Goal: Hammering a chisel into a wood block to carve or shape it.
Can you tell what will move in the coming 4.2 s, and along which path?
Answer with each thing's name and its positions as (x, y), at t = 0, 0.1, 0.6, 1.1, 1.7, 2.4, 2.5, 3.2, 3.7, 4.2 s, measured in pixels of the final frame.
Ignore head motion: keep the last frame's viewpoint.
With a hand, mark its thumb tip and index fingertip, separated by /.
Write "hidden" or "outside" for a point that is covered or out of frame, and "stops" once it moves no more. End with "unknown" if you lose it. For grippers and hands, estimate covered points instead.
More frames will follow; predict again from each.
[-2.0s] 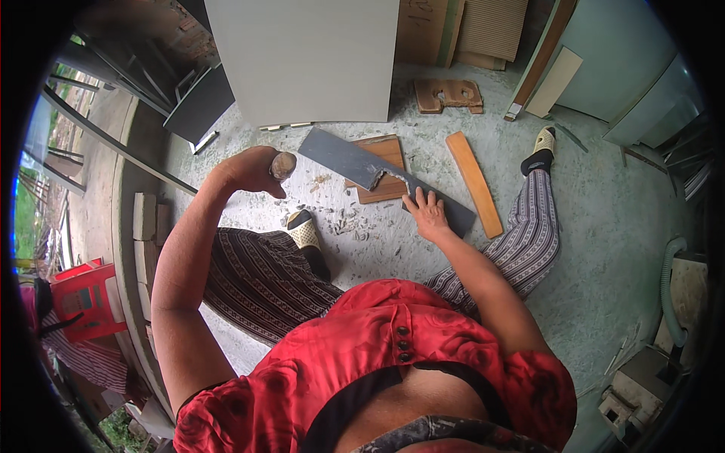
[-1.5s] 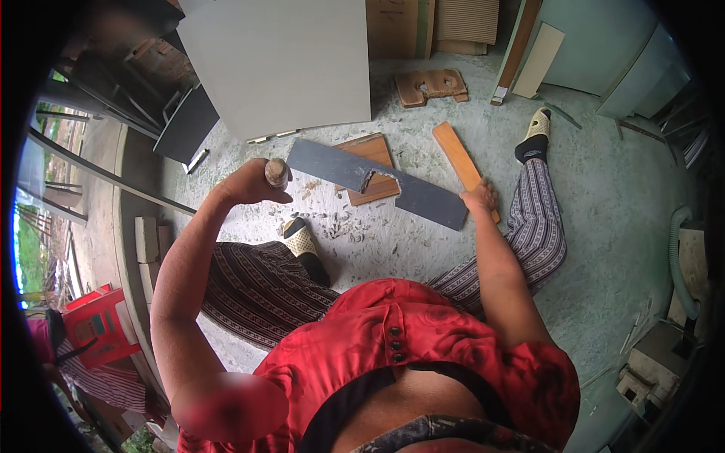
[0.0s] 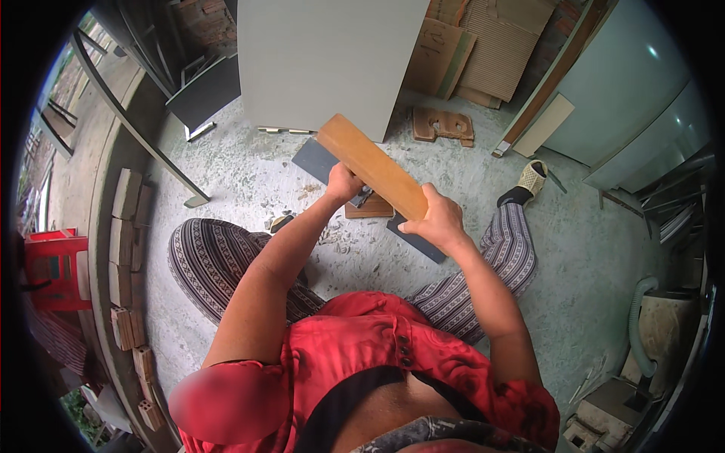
long orange wooden block: (376, 172) (390, 157) (376, 163) (385, 166) (376, 171) (385, 162) (396, 152) (387, 130) (388, 152) (371, 172)
wooden-handled chisel: (355, 181) (360, 172) (358, 183) (359, 174) (351, 174) (353, 166) (352, 166) (355, 168) (352, 167) (348, 175)
right hand: (405, 226)/(423, 193) (406, 222)/(424, 190) (402, 226)/(418, 194) (403, 221)/(418, 194) (401, 219)/(415, 188) (397, 216)/(412, 186) (400, 209)/(416, 177) (389, 210)/(411, 171) (396, 212)/(411, 177) (389, 223)/(405, 187)

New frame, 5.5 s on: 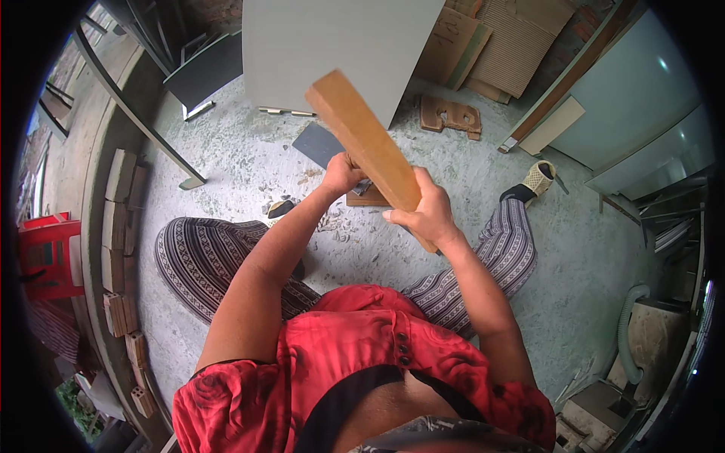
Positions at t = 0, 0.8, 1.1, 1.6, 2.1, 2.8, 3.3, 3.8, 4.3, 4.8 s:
long orange wooden block: (374, 153) (387, 140) (362, 162) (372, 162) (391, 137) (396, 129) (401, 152) (406, 144) (391, 142) (388, 148)
wooden-handled chisel: (355, 166) (350, 162) (349, 178) (352, 172) (352, 160) (357, 160) (349, 159) (336, 158) (345, 162) (356, 162)
left hand: (364, 173)/(360, 157) (360, 178)/(355, 166) (362, 178)/(359, 164) (364, 179)/(361, 165) (362, 174)/(356, 163) (366, 174)/(362, 161) (358, 171)/(353, 163) (348, 167)/(344, 165) (359, 175)/(354, 166) (363, 179)/(360, 166)
right hand: (387, 213)/(404, 172) (392, 206)/(410, 170) (388, 216)/(405, 182) (389, 215)/(407, 182) (395, 204)/(415, 165) (396, 209)/(419, 167) (400, 207)/(417, 181) (402, 202)/(418, 174) (394, 219)/(414, 183) (396, 217)/(416, 182)

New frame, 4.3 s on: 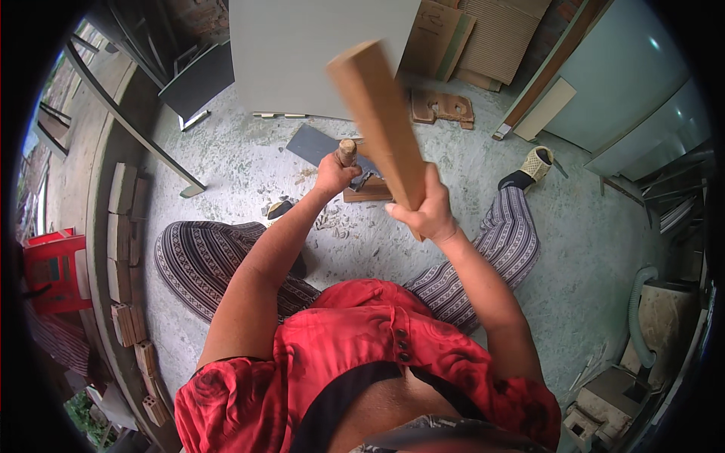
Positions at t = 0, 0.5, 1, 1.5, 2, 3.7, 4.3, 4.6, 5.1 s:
long orange wooden block: (387, 134) (388, 141) (416, 139) (374, 159) (374, 156) (438, 175) (445, 175) stops
wooden-handled chisel: (347, 159) (356, 159) (340, 160) (343, 163) (343, 162) (344, 163) (356, 146) (364, 144) (403, 175)
dark grey notched board: (369, 169) (369, 169) (369, 169) (369, 169) (369, 169) (369, 169) (402, 164) (392, 166) (381, 173)
left hand: (360, 171)/(355, 163) (365, 174)/(361, 162) (351, 171)/(346, 166) (359, 173)/(355, 162) (358, 174)/(355, 164) (364, 169)/(359, 157) (373, 140)/(360, 140) (378, 141)/(367, 139) (404, 178)/(403, 165)
right hand: (393, 207)/(412, 173) (395, 206)/(414, 172) (404, 191)/(419, 169) (389, 209)/(404, 177) (391, 208)/(406, 180) (440, 198)/(450, 181) (400, 229)/(403, 184) (399, 229)/(401, 185) (392, 231)/(399, 185)

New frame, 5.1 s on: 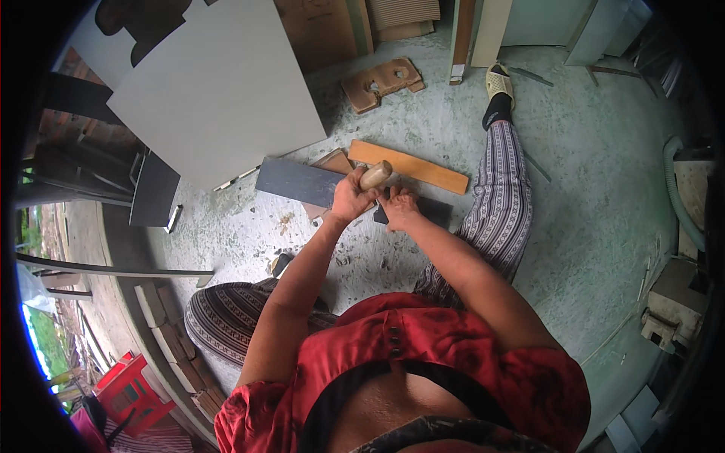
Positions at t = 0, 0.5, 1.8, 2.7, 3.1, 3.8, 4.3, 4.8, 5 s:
wooden-handled chisel: (368, 181) (308, 179) (389, 200) (390, 200) (388, 200) (288, 194) (279, 187) (261, 187) (270, 190)
dark grey notched board: (347, 189) (356, 184) (356, 184) (356, 184) (356, 184) (356, 184) (350, 183) (358, 183) (359, 182)
left hand: (370, 183)/(364, 169) (321, 181)/(312, 171) outside (309, 289)/(297, 281) (313, 261)/(313, 234) (305, 211)/(294, 188) (297, 206)/(285, 185) (279, 197)/(270, 185) (286, 197)/(278, 185)
right hand: (390, 232)/(376, 184) (351, 183)/(358, 157) (392, 193)/(402, 182) (390, 197)/(399, 184) (385, 201)/(394, 189) (375, 162)/(377, 162) (363, 203)/(370, 190) (363, 220)/(367, 206) (366, 225)/(370, 209)

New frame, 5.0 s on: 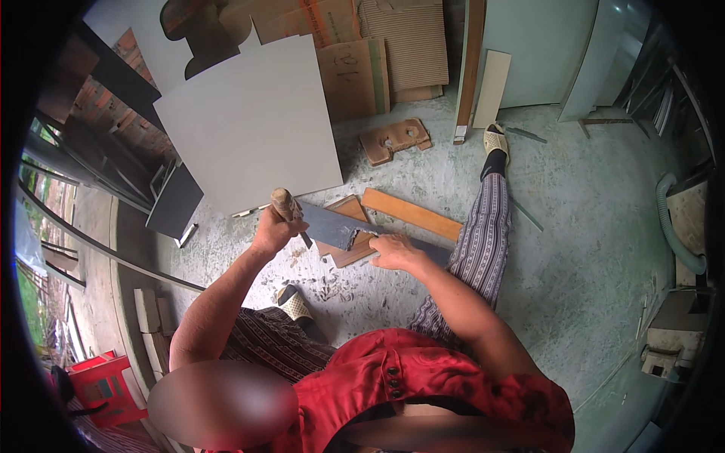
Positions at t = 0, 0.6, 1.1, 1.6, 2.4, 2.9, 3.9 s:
long orange wooden block: (413, 214) (413, 214) (406, 214) (407, 212) (295, 220) (318, 204) (322, 231)
wooden-handled chisel: (292, 217) (296, 207) (315, 211) (332, 216) (335, 210) stops
left hand: (305, 225)/(299, 214) (306, 216)/(300, 201) (326, 216)/(322, 207) (339, 225)/(336, 214) (343, 225)/(343, 213) (343, 222)/(347, 213) (353, 215)/(349, 204)
right hand: (371, 263)/(376, 250) (411, 226)/(420, 198) (436, 238)/(440, 216) (434, 233)/(440, 216) (376, 249)/(378, 213) (376, 253)/(386, 216) (380, 258)/(384, 228)

